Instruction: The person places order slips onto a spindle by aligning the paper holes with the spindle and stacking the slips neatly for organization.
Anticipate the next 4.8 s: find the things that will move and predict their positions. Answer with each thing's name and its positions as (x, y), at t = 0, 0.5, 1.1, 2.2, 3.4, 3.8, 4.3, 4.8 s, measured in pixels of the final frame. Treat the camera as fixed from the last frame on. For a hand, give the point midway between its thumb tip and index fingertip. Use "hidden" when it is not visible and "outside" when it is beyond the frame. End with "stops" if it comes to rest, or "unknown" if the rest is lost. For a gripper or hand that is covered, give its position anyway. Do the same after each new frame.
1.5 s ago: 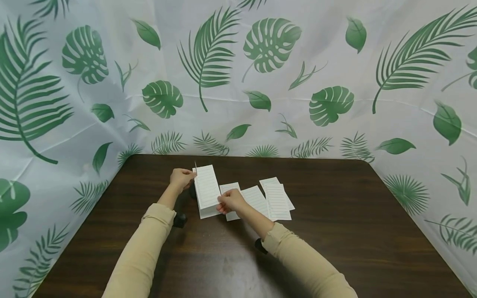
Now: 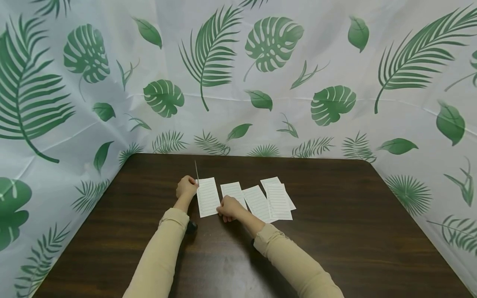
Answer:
white lined order slip: (233, 195) (233, 195) (233, 195) (237, 203) (236, 206) (233, 195) (234, 183) (239, 185)
right hand: (228, 213) (230, 214) (235, 210) (244, 198) (241, 205) (243, 193) (245, 181) (248, 178)

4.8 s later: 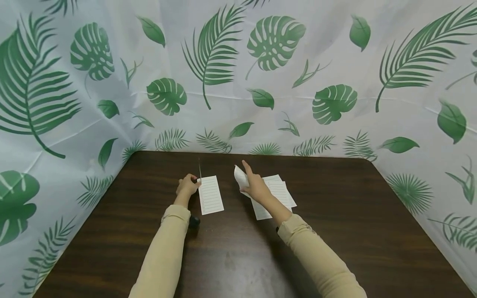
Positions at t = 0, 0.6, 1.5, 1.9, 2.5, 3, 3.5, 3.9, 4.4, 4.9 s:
white lined order slip: (241, 180) (240, 182) (238, 181) (238, 181) (236, 184) (233, 187) (231, 183) (229, 182) (224, 180) (219, 173)
left hand: (207, 181) (207, 180) (207, 180) (203, 180) (209, 179) (233, 187) (231, 185) (229, 181) (221, 171) (212, 159)
right hand: (250, 175) (256, 175) (248, 180) (247, 180) (245, 182) (243, 186) (246, 182) (249, 193) (245, 193) (239, 186)

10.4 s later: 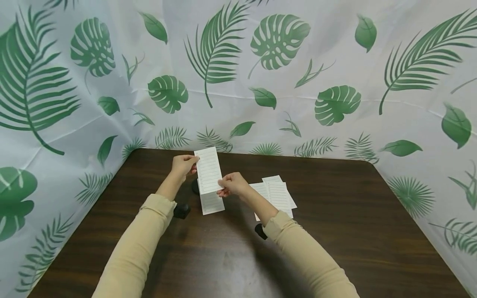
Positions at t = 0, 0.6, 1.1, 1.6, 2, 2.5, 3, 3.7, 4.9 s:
white lined order slip: (209, 171) (208, 176) (210, 185) (210, 191) stops
left hand: (206, 157) (205, 164) (207, 172) (207, 177) stops
right hand: (226, 184) (225, 191) (229, 200) (230, 205) (231, 208) (232, 210) (232, 210) (234, 207) (248, 215)

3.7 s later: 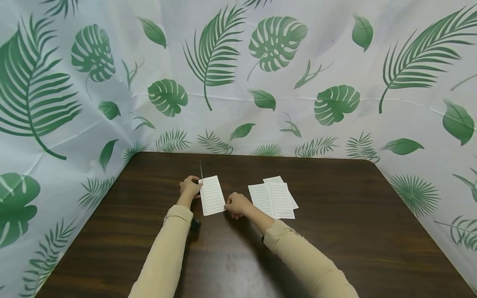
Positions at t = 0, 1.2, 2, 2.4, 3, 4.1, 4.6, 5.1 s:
white lined order slip: (281, 200) (281, 200) (281, 200) (281, 200) (280, 201) (281, 199) (281, 193) (283, 187)
right hand: (236, 209) (249, 216) (277, 199) (285, 191) (292, 193) (292, 192) (296, 193) (295, 188)

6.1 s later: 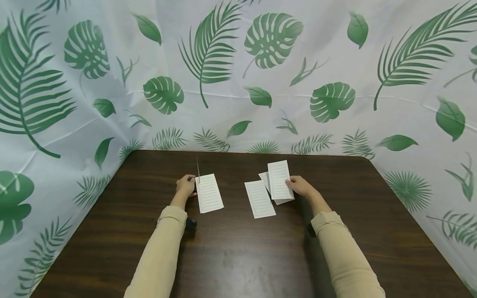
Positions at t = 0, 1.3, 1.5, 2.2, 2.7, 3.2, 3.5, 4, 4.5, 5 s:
white lined order slip: (280, 180) (274, 184) (272, 184) (257, 187) (247, 191) (242, 190) (241, 188) (234, 185) (221, 175) (212, 169)
left hand: (203, 178) (200, 179) (204, 181) (229, 183) (242, 182) (240, 181) (239, 178) (232, 172) (220, 162) (209, 156)
right hand: (293, 181) (286, 185) (284, 185) (271, 190) (261, 193) (259, 200) (260, 201) (253, 197) (237, 190) (228, 185)

